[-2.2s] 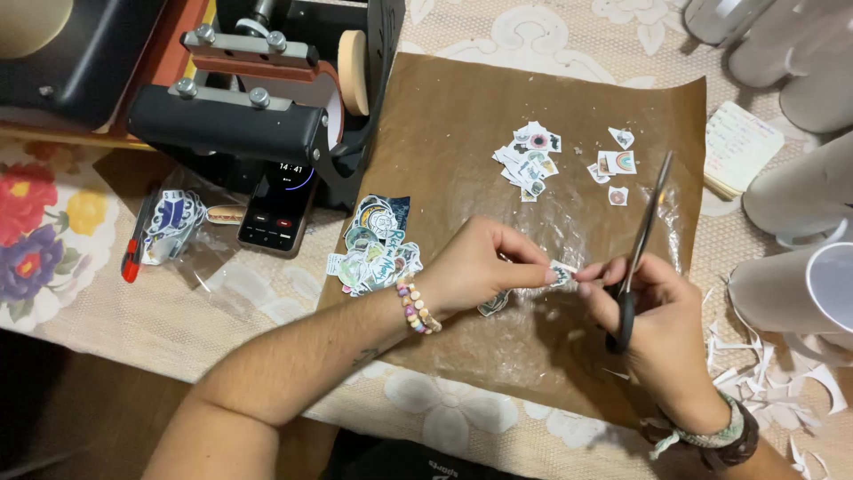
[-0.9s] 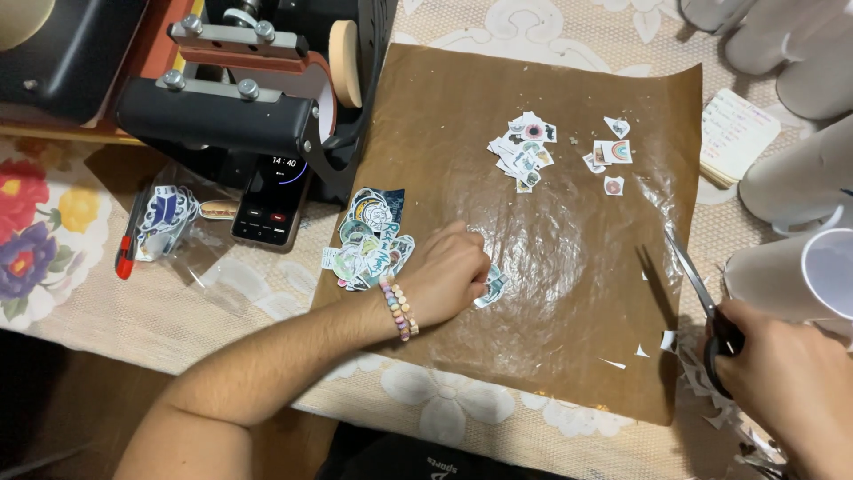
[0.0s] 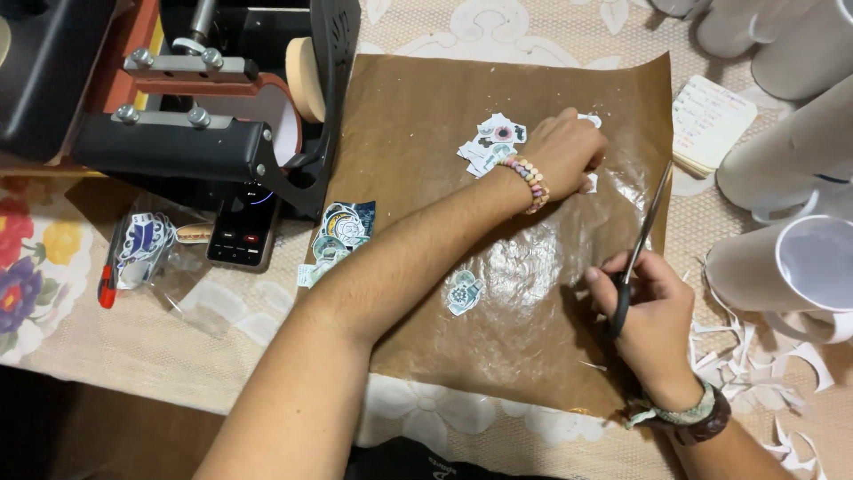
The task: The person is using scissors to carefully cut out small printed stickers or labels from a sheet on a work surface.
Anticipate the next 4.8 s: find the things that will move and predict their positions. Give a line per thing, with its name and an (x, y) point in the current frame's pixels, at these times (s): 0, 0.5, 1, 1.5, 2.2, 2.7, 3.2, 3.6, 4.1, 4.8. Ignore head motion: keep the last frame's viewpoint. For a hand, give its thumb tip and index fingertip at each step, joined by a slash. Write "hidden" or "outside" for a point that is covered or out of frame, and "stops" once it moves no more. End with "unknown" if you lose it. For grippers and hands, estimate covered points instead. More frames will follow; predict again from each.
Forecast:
black-handled scissors: (633, 261) (645, 261) (621, 213) (609, 196) (614, 196) (530, 240) (532, 234) (532, 233) (534, 234) (551, 257)
small pink circle sticker: (589, 184) (602, 188) (554, 220) (531, 202) (531, 200) (511, 199) (513, 201) (512, 200) (509, 199) (528, 219)
left hand: (590, 190)/(586, 172) (603, 196)/(600, 183) (545, 214)/(542, 211) (532, 199)/(529, 200) (530, 206)/(530, 202) (513, 197)/(518, 206) (515, 199)/(520, 210) (513, 200)/(522, 208) (510, 201)/(518, 209) (529, 222)/(532, 214)
right hand: (589, 271)/(605, 275) (593, 268)/(618, 264) (557, 231)/(589, 235) (542, 216)/(577, 220) (549, 208)/(585, 211) (479, 265)/(510, 279) (478, 261)/(511, 274) (480, 260)/(511, 273) (491, 270)/(513, 277) (513, 296)/(537, 304)

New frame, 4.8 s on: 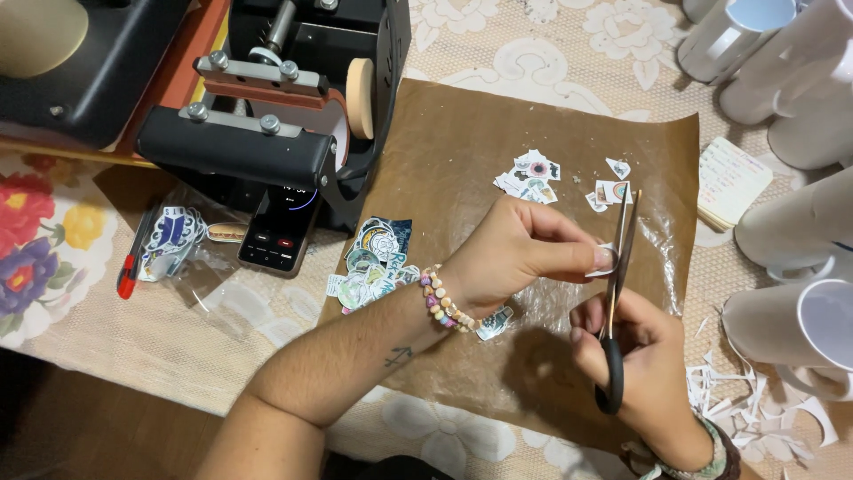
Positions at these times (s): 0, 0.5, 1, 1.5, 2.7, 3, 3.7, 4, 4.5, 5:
black-handled scissors: (614, 296) (619, 303) (672, 335) (633, 319) (604, 284) (604, 283) (615, 298) (618, 308) (619, 321) (626, 305)
small pink circle sticker: (604, 259) (606, 272) (612, 282) (622, 278) (602, 256) (602, 255) (605, 263) (604, 270) (601, 277) (615, 262)
left hand: (604, 261)/(606, 254) (607, 272)/(609, 265) (614, 285)/(613, 284) (619, 278)/(624, 273) (610, 252)/(596, 284) (609, 254)/(601, 277) (606, 268)/(606, 263) (608, 274)/(606, 269) (604, 281)/(607, 274) (621, 282)/(617, 282)
right hand: (572, 329)/(598, 340) (575, 335)/(605, 344) (615, 351)/(646, 363) (581, 340)/(602, 332) (557, 301)/(580, 319) (559, 301)/(580, 320) (575, 327)/(595, 339) (581, 339)/(600, 352) (584, 353)/(605, 369) (588, 338)/(606, 350)

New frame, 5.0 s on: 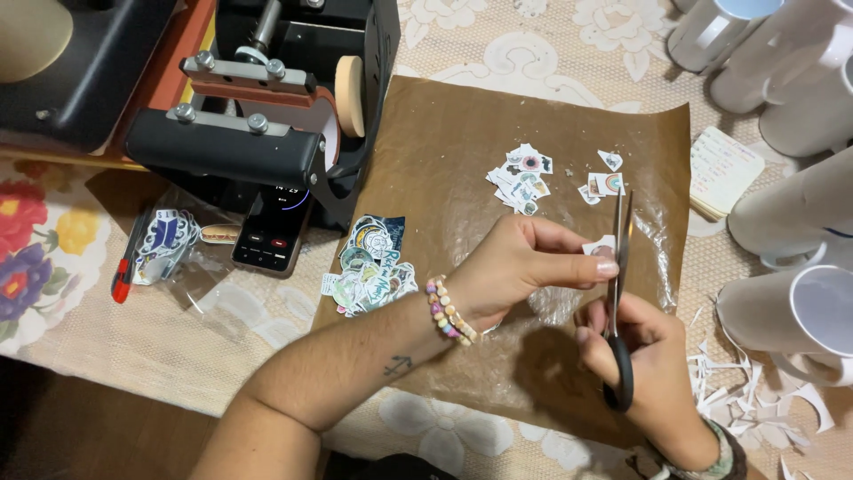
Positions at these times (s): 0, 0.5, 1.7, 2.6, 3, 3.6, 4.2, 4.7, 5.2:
black-handled scissors: (617, 296) (597, 279) (605, 288) (601, 284) (604, 290) (608, 308) (611, 287) (596, 276) (597, 276)
small pink circle sticker: (602, 252) (590, 241) (593, 256) (592, 250) (595, 254) (592, 268) (602, 248) (588, 243) (588, 245)
left hand: (609, 272)/(606, 272) (598, 250)/(590, 272) (594, 267)/(594, 259) (598, 261)/(599, 268) (602, 264)/(602, 278) (596, 278)/(597, 271) (606, 258)/(608, 264) (591, 247)/(589, 252) (589, 249)/(589, 245)
right hand: (580, 329)/(598, 341) (560, 308)/(575, 319) (570, 325)/(590, 334) (563, 318)/(582, 325) (569, 321)/(587, 332) (580, 341)/(597, 352) (575, 321)/(593, 333) (559, 311)/(576, 320) (562, 311)/(579, 320)

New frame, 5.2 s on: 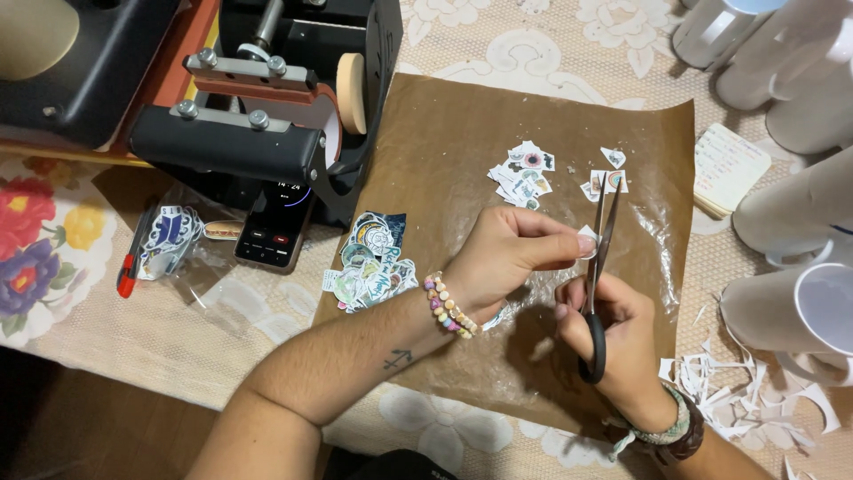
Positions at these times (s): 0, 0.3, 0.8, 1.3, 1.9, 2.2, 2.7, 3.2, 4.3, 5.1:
black-handled scissors: (596, 273) (593, 276) (588, 283) (579, 288) (596, 276) (597, 274) (596, 277) (592, 284) (600, 275) (593, 280)
small pink circle sticker: (586, 241) (583, 242) (573, 242) (559, 248) (588, 243) (588, 246) (584, 247) (576, 252) (589, 247) (582, 249)
left hand: (587, 246)/(587, 242) (584, 246)/(586, 242) (574, 250)/(575, 241) (563, 258)/(559, 252) (589, 251)/(590, 241) (591, 256)/(590, 248) (587, 253)/(584, 246) (575, 260)/(575, 245) (589, 254)/(590, 245) (581, 255)/(581, 244)
right hand: (560, 308)/(577, 317) (559, 310)/(577, 322) (556, 316)/(577, 328) (554, 328)/(571, 338) (562, 308)/(582, 320) (562, 308)/(582, 318) (564, 310)/(581, 319) (564, 323)/(579, 331) (564, 308)/(584, 317) (562, 313)/(579, 322)

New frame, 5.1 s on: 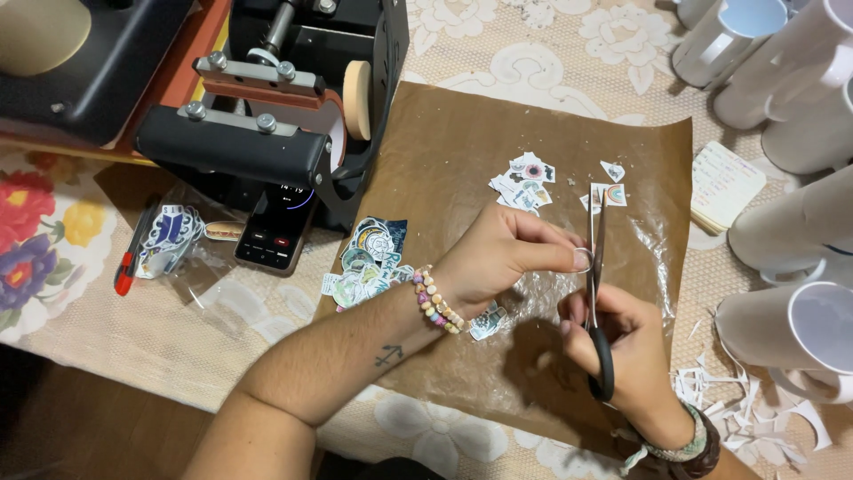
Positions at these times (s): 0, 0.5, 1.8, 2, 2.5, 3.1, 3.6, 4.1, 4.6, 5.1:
black-handled scissors: (593, 291) (587, 295) (598, 286) (596, 286) (593, 289) (590, 294) (610, 289) (651, 271) (747, 353) (774, 310)
small pink circle sticker: (582, 260) (573, 261) (588, 257) (587, 257) (581, 257) (574, 259) (572, 263) (581, 291) (523, 313) (485, 327)
left hand: (582, 266)/(582, 255) (572, 268)/(575, 259) (587, 262)/(589, 256) (585, 263)/(587, 258) (581, 263)/(581, 253) (572, 265)/(579, 255) (573, 270)/(569, 269) (580, 299)/(583, 291) (472, 313)/(479, 315) (547, 263)/(510, 273)
right hand: (561, 322)/(578, 333) (562, 331)/(576, 338) (563, 317)/(581, 327) (563, 318)/(578, 328) (561, 324)/(579, 334) (565, 331)/(579, 342) (577, 325)/(595, 336) (595, 301)/(626, 306) (750, 381)/(757, 389) (724, 332)/(744, 339)

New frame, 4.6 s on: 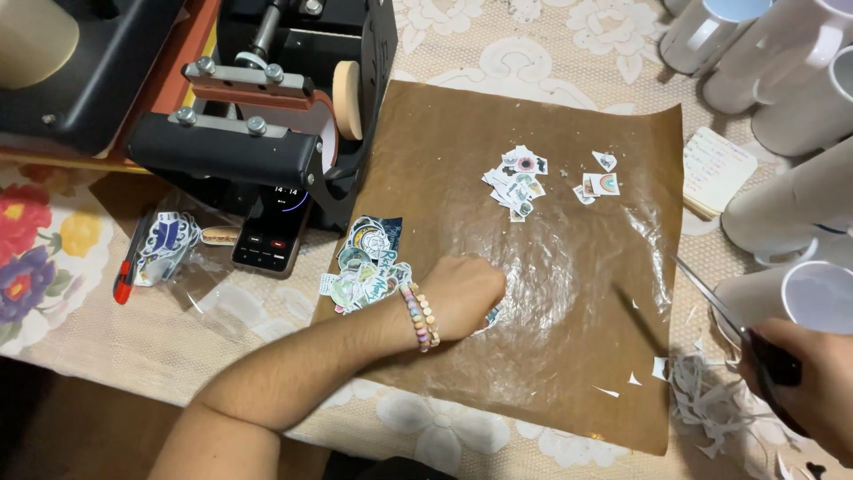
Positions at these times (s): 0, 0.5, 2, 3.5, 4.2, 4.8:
black-handled scissors: (741, 333) (764, 289) (702, 228) (672, 270) (633, 304) (626, 311)
small pink circle sticker: (515, 302) (481, 318) stops
rainbow sticker: (608, 184) (608, 184) (625, 208) (602, 269) (583, 289) (579, 291)
left hand: (469, 306)/(475, 307) (540, 253)/(504, 264) (619, 206)/(611, 217) (490, 272)/(465, 297) (295, 266)/(210, 219) (322, 244)/(261, 246)
right hand: (745, 361)/(752, 368) (717, 313)/(737, 319) (632, 241)/(659, 251) (613, 282)/(641, 293) (594, 299)/(602, 296) (592, 300)/(600, 304)

